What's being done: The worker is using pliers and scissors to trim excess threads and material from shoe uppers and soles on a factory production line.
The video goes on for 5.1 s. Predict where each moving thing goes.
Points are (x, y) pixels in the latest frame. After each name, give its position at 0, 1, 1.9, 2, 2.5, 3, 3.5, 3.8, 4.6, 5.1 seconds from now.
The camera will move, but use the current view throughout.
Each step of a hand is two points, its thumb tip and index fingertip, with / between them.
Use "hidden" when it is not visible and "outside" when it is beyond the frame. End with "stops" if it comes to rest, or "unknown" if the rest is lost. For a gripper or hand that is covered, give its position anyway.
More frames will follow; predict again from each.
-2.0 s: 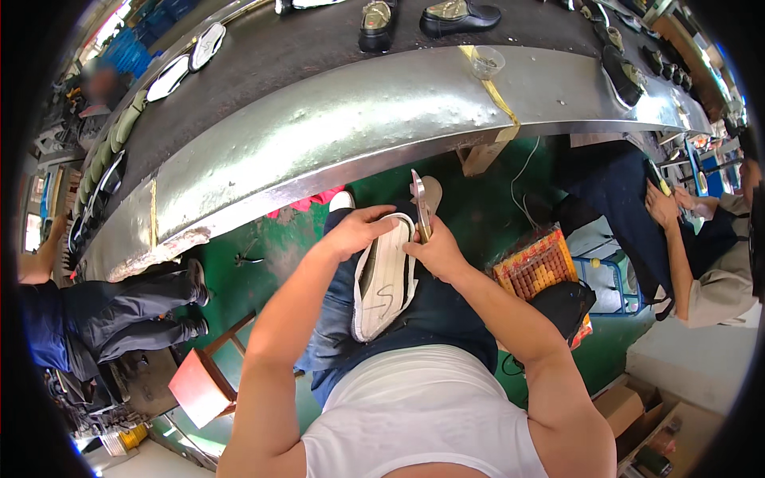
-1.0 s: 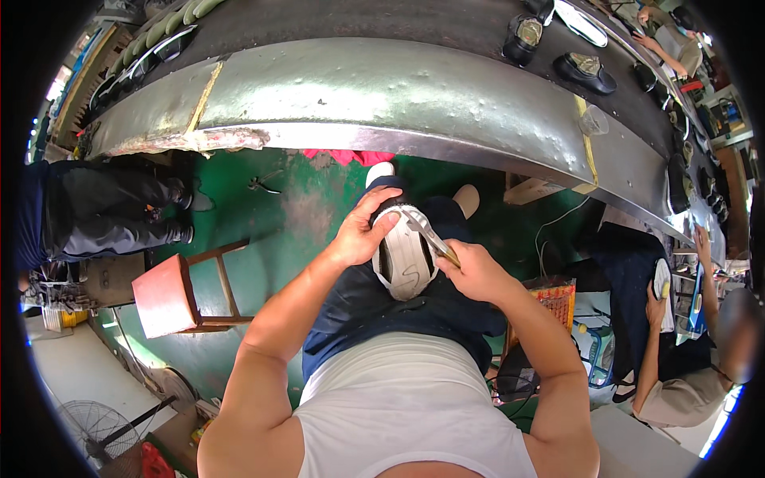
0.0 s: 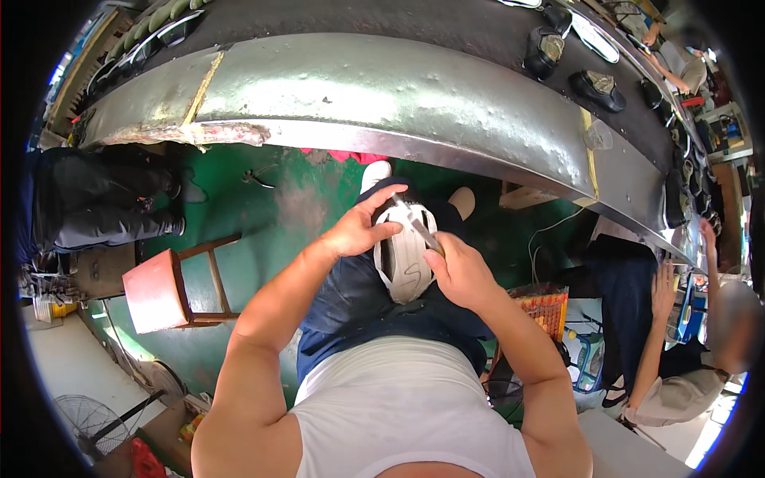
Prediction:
metal lasting pliers: (421, 228) (469, 250) (427, 297) (435, 293) (425, 287) (447, 255) (469, 223) (450, 240) (445, 282) (481, 267)
black shoe with white insole: (404, 249) (424, 258) (431, 258) (432, 258) (427, 252) (436, 252) (443, 254) (435, 255) (434, 257) (423, 265)
left hand: (399, 223)/(404, 185) (404, 280)/(416, 249) (409, 301)/(401, 244) (407, 302)/(400, 245) (392, 244)/(395, 238) (416, 265)/(417, 236) (432, 274)/(441, 241) (431, 284)/(440, 246) (405, 300)/(406, 245) (447, 245)/(440, 225)
right hand: (427, 251)/(433, 241) (462, 276)/(466, 271) (447, 313)/(447, 304) (456, 307)/(455, 294) (442, 308)/(443, 294) (464, 282)/(464, 263) (473, 250)/(475, 246) (457, 257)/(467, 257) (451, 298)/(454, 286) (470, 293)/(470, 285)

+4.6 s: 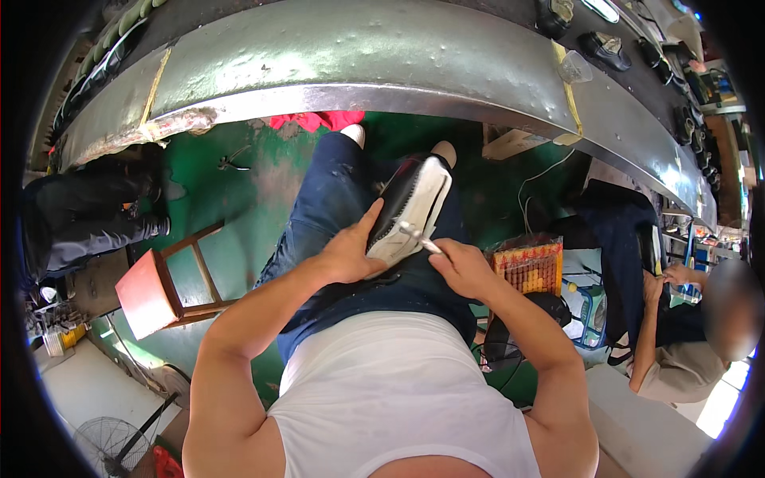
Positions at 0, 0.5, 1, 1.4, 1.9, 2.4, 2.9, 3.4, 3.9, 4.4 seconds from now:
metal lasting pliers: (423, 240) (462, 222) (426, 231) (408, 232) (419, 221) (437, 196) (435, 244) (398, 248) (418, 277) (437, 274)
black shoe with white insole: (409, 215) (396, 225) (406, 222) (396, 220) (400, 219) (402, 221) (394, 222) (393, 219) (400, 220) (402, 223)
left hand: (381, 264)/(378, 205) (419, 200)/(411, 179) (391, 230)/(388, 218) (377, 198)/(393, 191) (393, 207)/(384, 177) (400, 217)/(408, 182) (401, 212)/(395, 194) (403, 206)/(397, 192) (396, 237)/(377, 199) (390, 268)/(370, 214)
right hand: (431, 258)/(434, 244) (453, 251)/(452, 242) (445, 265)/(449, 256) (408, 256)/(417, 252) (411, 245)/(413, 254) (438, 208)/(435, 225) (446, 270)/(450, 262) (415, 267)/(417, 256) (437, 292)/(442, 284) (447, 300)/(453, 303)

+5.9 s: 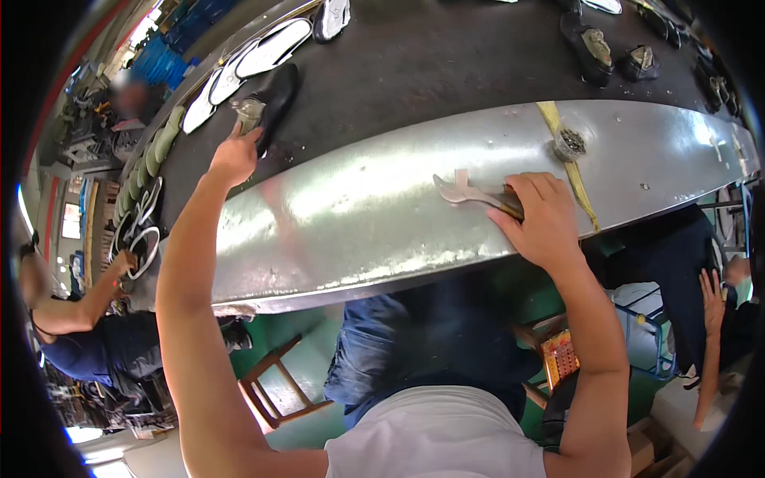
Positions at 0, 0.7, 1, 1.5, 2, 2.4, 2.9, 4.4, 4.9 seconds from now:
metal lasting pliers: (480, 195) (479, 223) (477, 217) (482, 191) (506, 292) (458, 358) (446, 334) (410, 342) (447, 337)
black shoe with white insole: (265, 105) (281, 142) stops
black shoe with white insole: (332, 18) (344, 14) (333, 20) (407, 352) (445, 360) (413, 371) (403, 372) (400, 363) (411, 352)
left hand: (251, 147)/(257, 127) (334, 26)/(313, 38) (308, 30)/(316, 36) (391, 387)/(377, 326) (490, 344)/(476, 308) (410, 332)/(402, 297) (393, 336)/(386, 308) (384, 328)/(379, 305) (397, 368)/(394, 342)
right hand: (497, 214)/(512, 182) (499, 241)/(514, 207) (496, 235)/(508, 200) (500, 209)/(512, 180) (503, 319)/(498, 315) (465, 389)/(464, 374) (453, 367)/(449, 357) (420, 371)/(426, 356) (433, 361)/(447, 341)

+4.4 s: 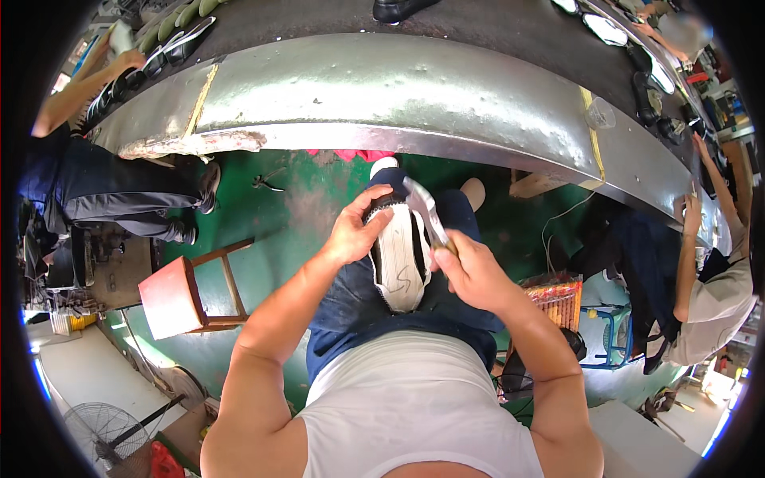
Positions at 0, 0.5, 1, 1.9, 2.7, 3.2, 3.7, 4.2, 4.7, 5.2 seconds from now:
metal lasting pliers: (430, 221) (440, 250) (474, 271) (439, 285) (472, 242) (455, 235) (442, 264) (414, 259) (494, 251) (451, 263)
black shoe with white insole: (399, 253) (405, 252) (436, 252) (441, 250) (440, 251) (441, 249) (436, 249) (415, 238) (421, 250) (431, 258)
left hand: (388, 216)/(389, 192) (381, 271)/(385, 242) (421, 288)/(411, 245) (401, 240)/(414, 236) (427, 257)/(432, 224) (428, 285)/(433, 250) (423, 291)/(410, 245) (381, 278)/(382, 230) (449, 216)/(438, 196) (420, 245)/(416, 241)
right hand: (435, 253)/(437, 245) (422, 270)/(436, 259) (479, 298)/(481, 288) (458, 303)/(461, 288) (475, 268)/(482, 266) (460, 252)/(472, 255) (450, 280)/(460, 283) (419, 279)/(427, 271) (484, 271)/(480, 268) (459, 286)/(459, 288)

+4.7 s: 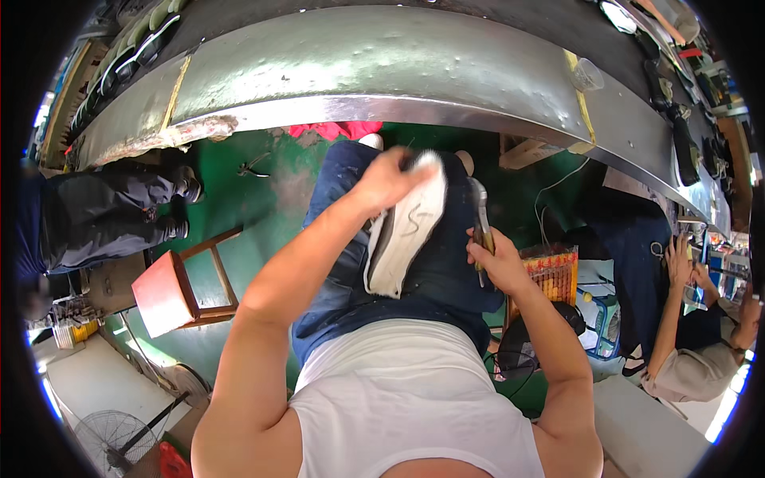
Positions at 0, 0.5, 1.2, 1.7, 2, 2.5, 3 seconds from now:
metal lasting pliers: (482, 221) (437, 235) (438, 233) (447, 242) (453, 198) (453, 256) (436, 262)
black shoe with white insole: (404, 223) (415, 231) stops
left hand: (431, 186)/(419, 166) (402, 218)/(399, 214) (416, 204)/(417, 192) (427, 203)/(426, 201) (433, 207)/(423, 202) stops
right hand: (472, 242)/(469, 240) (445, 259)/(446, 262) (440, 255)/(445, 263) (449, 255)/(438, 264) (457, 217)/(458, 234) (464, 278)/(471, 276) (446, 277)/(455, 271)

